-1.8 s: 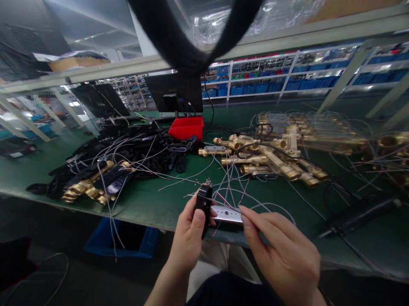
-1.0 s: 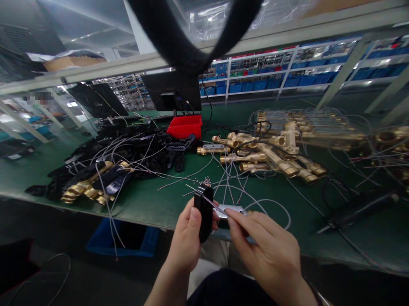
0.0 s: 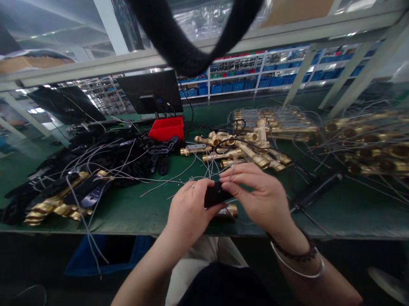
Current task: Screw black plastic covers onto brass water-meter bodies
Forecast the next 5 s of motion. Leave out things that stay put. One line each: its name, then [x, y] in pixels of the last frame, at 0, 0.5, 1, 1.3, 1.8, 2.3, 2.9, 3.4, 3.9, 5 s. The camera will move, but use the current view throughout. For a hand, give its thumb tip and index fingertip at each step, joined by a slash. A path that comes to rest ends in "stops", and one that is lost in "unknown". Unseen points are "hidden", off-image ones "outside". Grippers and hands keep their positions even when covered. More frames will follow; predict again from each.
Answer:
black plastic cover: [216, 194] [215, 188] [246, 163] [253, 163] [232, 182] [212, 198] [210, 199] [211, 194] [210, 196] [207, 211]
brass water-meter body with wires: [217, 212] [217, 212] [208, 212] [202, 213] [213, 208] [208, 207] [208, 207] [208, 207] [208, 207] [203, 209]
left hand: [218, 203]/[212, 186] [221, 197]/[224, 180] [234, 199]/[231, 190] [241, 196]/[239, 201] [212, 199]/[218, 199] [200, 204]/[207, 204] [196, 201]/[196, 197] [196, 199]/[199, 188] [193, 200]/[199, 193] [191, 209]/[197, 203]
right hand: [232, 177]/[229, 180] [221, 201]/[216, 183] [254, 176]/[249, 174] [255, 182]/[247, 177] [232, 202]/[232, 186] [223, 212]/[220, 196] [220, 204]/[216, 197] [218, 202]/[217, 200] [221, 203]/[217, 201] [223, 220]/[215, 212]

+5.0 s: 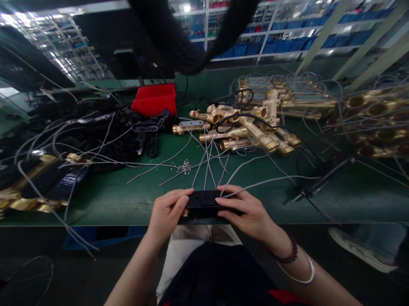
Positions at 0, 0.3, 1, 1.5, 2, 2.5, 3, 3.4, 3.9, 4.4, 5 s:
black plastic cover: [204, 201] [204, 200] [211, 200] [211, 200] [209, 202] [212, 200] [212, 201] [195, 202] [202, 198] [203, 198] [209, 198]
brass water-meter body with wires: [203, 211] [203, 207] [211, 206] [208, 207] [205, 208] [209, 207] [208, 208] [194, 211] [207, 204] [207, 205] [212, 206]
black electric screwdriver: [323, 178] [323, 178] [323, 178] [323, 178] [323, 178] [323, 178] [323, 178] [323, 178] [327, 168] [365, 174] outside
left hand: [185, 199]/[193, 191] [186, 194]/[194, 188] [210, 206]/[204, 190] [213, 206]/[207, 190] [214, 207]/[207, 193] [214, 207]/[207, 192] [213, 205]/[201, 187] [201, 204]/[192, 182] [203, 198]/[189, 179] [203, 198]/[190, 180] [206, 202]/[199, 186]
right hand: [221, 210]/[213, 202] [222, 209]/[213, 204] [241, 215]/[227, 212] [190, 178]/[189, 177] [214, 203]/[217, 202] [195, 170]/[194, 171] [196, 176]/[191, 178] [198, 201]/[200, 207] [301, 160]/[321, 143] [395, 161]/[346, 157] unknown

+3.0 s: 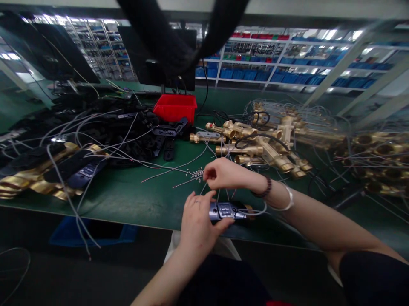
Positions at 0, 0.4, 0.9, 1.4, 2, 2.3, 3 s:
black plastic cover: [225, 212] [208, 210] [215, 207] [216, 207] [222, 208] [222, 210] [223, 212]
brass water-meter body with wires: [227, 218] [210, 217] [217, 213] [218, 213] [225, 216] [223, 217] [224, 219]
black electric screwdriver: [342, 196] [342, 196] [342, 197] [383, 208] outside [398, 184] [325, 158]
left hand: [226, 216]/[216, 196] [213, 213]/[208, 189] [217, 207]/[203, 187] [218, 207]/[204, 187] [219, 211]/[214, 194] [224, 214]/[217, 201] [228, 217]/[218, 202]
right hand: [211, 184]/[205, 185] [213, 209]/[214, 216] [313, 185]/[332, 171] outside/[361, 188] outside/[392, 152] [306, 181]/[330, 158] [264, 173]/[274, 157]

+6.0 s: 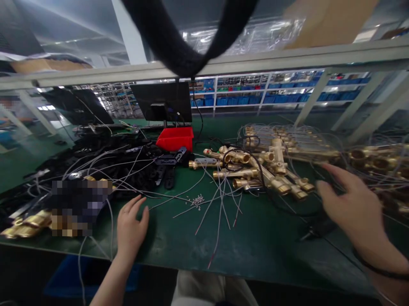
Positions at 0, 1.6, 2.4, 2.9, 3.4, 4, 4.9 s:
brass water-meter body with wires: [205, 163] [220, 239] [229, 234] stops
black plastic cover: hidden hidden hidden hidden [196, 217] [223, 289] [176, 271]
left hand: [146, 206]/[147, 198] [210, 241]/[216, 227] [209, 240]/[214, 224] [153, 191]/[152, 190] [179, 233]/[184, 232] [231, 285]/[228, 261] [153, 242]/[182, 229]
right hand: [315, 180]/[315, 165] [222, 244]/[213, 233] unknown

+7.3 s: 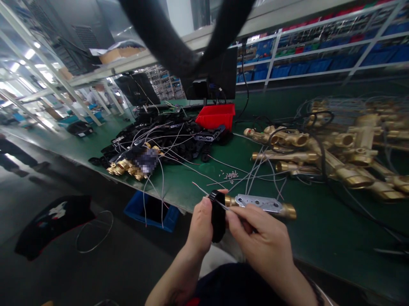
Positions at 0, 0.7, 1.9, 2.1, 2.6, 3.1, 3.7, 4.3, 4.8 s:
brass water-meter body with wires: [259, 206] [259, 206] [259, 206] [259, 206] [259, 206] [265, 204] [271, 202] [261, 200] [261, 200]
black plastic cover: [217, 216] [216, 216] [227, 204] [233, 205] [272, 221] [276, 222] [322, 175] [332, 177] [326, 181]
left hand: [206, 196]/[226, 194] [202, 195]/[221, 191] [223, 203]/[234, 194] [230, 207]/[234, 191] [291, 245]/[270, 206] [285, 235]/[284, 207] [276, 210]/[280, 195] [292, 194]/[289, 194] [291, 197]/[296, 199]
right hand: [231, 212]/[224, 219] [228, 206]/[220, 209] [230, 207]/[225, 207] [241, 207]/[236, 204] unknown

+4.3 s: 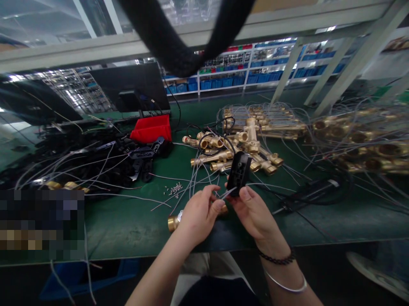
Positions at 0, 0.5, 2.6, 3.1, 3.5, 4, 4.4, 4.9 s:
black plastic cover: [239, 173] [238, 177] hidden [202, 211] [202, 213] [195, 198] [197, 202] [199, 213]

